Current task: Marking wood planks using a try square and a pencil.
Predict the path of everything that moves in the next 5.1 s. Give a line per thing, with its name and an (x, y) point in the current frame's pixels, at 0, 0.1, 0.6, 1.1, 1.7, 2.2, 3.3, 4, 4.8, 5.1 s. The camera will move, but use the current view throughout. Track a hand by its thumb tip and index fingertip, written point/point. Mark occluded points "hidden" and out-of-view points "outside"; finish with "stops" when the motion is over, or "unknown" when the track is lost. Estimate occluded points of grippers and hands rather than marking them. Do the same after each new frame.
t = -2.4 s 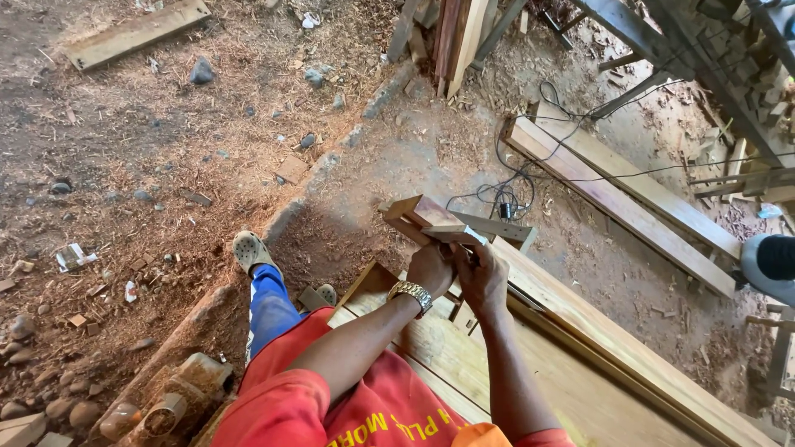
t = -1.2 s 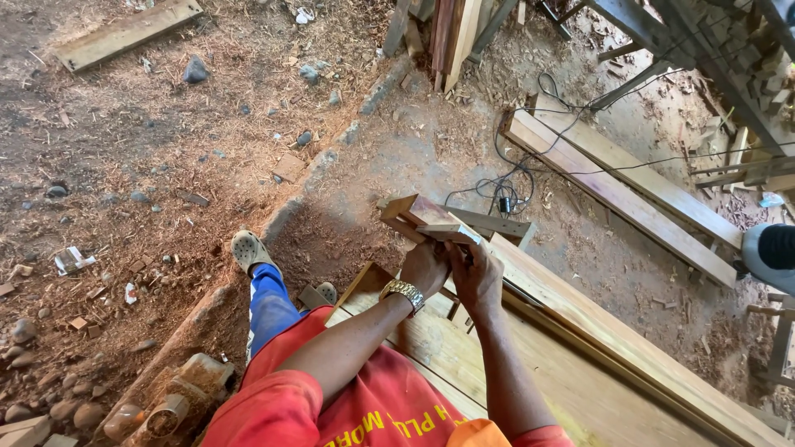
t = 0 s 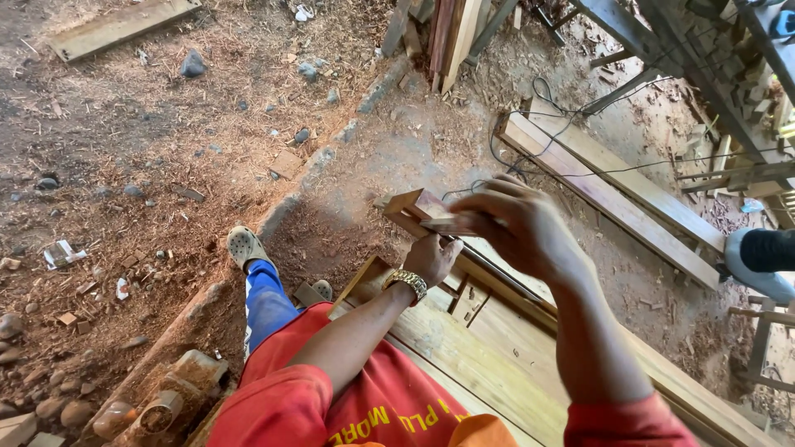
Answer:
metal try square: (445, 225) (428, 219) hidden hidden (435, 227) (445, 218) hidden hidden hidden hidden
right hand: (462, 217)/(456, 211) (425, 219)/(420, 214) (407, 218)/(415, 222) (418, 216)/(424, 221) (431, 208)/(440, 214) (464, 213)/(468, 197) (419, 209)/(427, 215) (423, 213)/(431, 215) (417, 217)/(429, 218) (414, 218)/(425, 219)

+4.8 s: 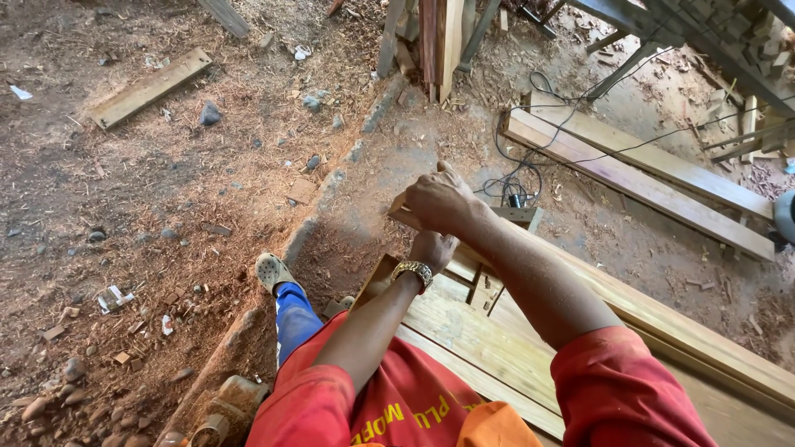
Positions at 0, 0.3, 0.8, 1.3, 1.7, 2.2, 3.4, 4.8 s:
metal try square: hidden hidden hidden (427, 227) (481, 228) (611, 230) (522, 314) (521, 309)
yellow pencil: hidden hidden hidden (420, 196) (435, 224) (686, 255) hidden hidden
left hand: (456, 235)/(449, 239) (455, 236)/(447, 236) (451, 230)/(448, 232) (453, 242)/(445, 237) (456, 254)/(443, 246) (464, 285)/(477, 298) (431, 275)/(427, 271) (430, 273)/(429, 269)
right hand: (420, 212)/(431, 212) (416, 213)/(428, 214) (415, 213)/(421, 215) (419, 228)/(431, 212) (437, 249)/(452, 256) (673, 299)/(676, 281) (554, 392)/(554, 372) (551, 389)/(551, 369)

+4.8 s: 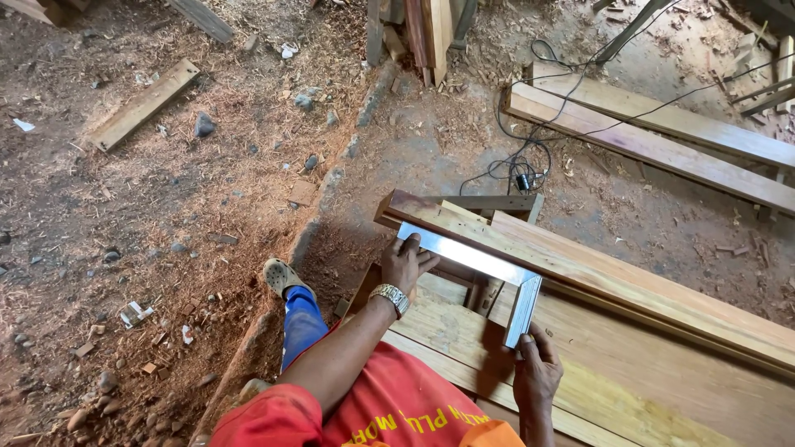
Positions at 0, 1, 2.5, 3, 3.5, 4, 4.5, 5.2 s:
metal try square: (499, 267) (498, 272) (487, 270) (484, 265) (483, 268) (480, 268) (477, 271) (373, 278)
yellow pencil: hidden hidden (387, 241) (384, 237) (383, 242) (379, 242) (425, 276) (423, 331)
left hand: (417, 236)/(418, 235) (418, 238)/(418, 237) (392, 262)/(403, 253) (377, 261)/(402, 246) (369, 262)/(395, 246) (378, 266)/(394, 249) (392, 260)/(400, 264) (326, 255)/(336, 255)
right hand: (527, 338)/(528, 322) (525, 343)/(526, 329) (387, 265)/(388, 248) (374, 264)/(372, 252) (372, 269)/(372, 259) (378, 266)/(381, 252) (410, 271)/(413, 253) (427, 314)/(435, 317)

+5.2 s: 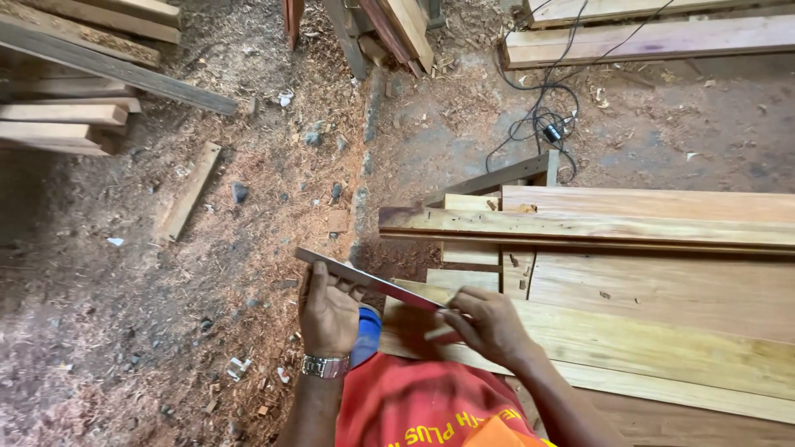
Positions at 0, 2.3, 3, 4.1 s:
metal try square: (379, 284) hidden (582, 218) (463, 217)
long plank with a dark knot and dark end: (646, 232) outside outside (727, 267)
long yellow-green plank: (640, 351) (640, 351) outside (634, 391)
right hand: (442, 314)/(452, 315) (567, 250)/(597, 223) (563, 277)/(586, 290) (431, 261)/(436, 291)

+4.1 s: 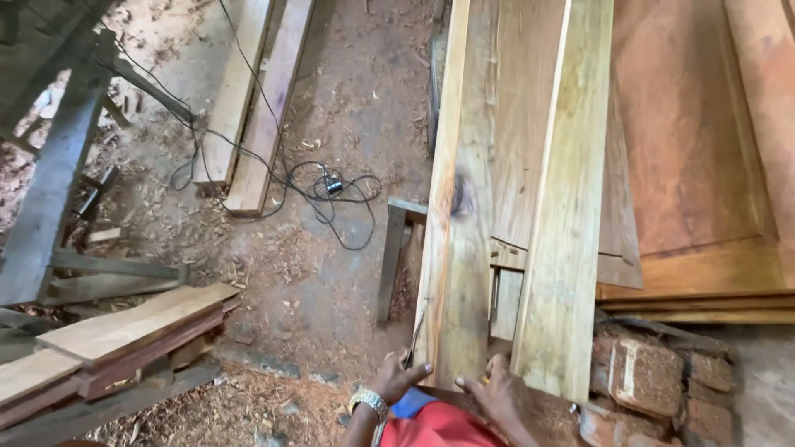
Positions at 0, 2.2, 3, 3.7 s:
metal try square: (416, 335) (431, 179) (483, 135) (480, 245)
yellow pencil: hidden hidden (434, 354) (418, 371)
long plank with a dark knot and dark end: (465, 137) (475, 116) (486, 149) (501, 148)
left hand: (429, 363)/(416, 350) (445, 171)/(448, 168) (465, 144)/(472, 132) (463, 293)/(483, 308)

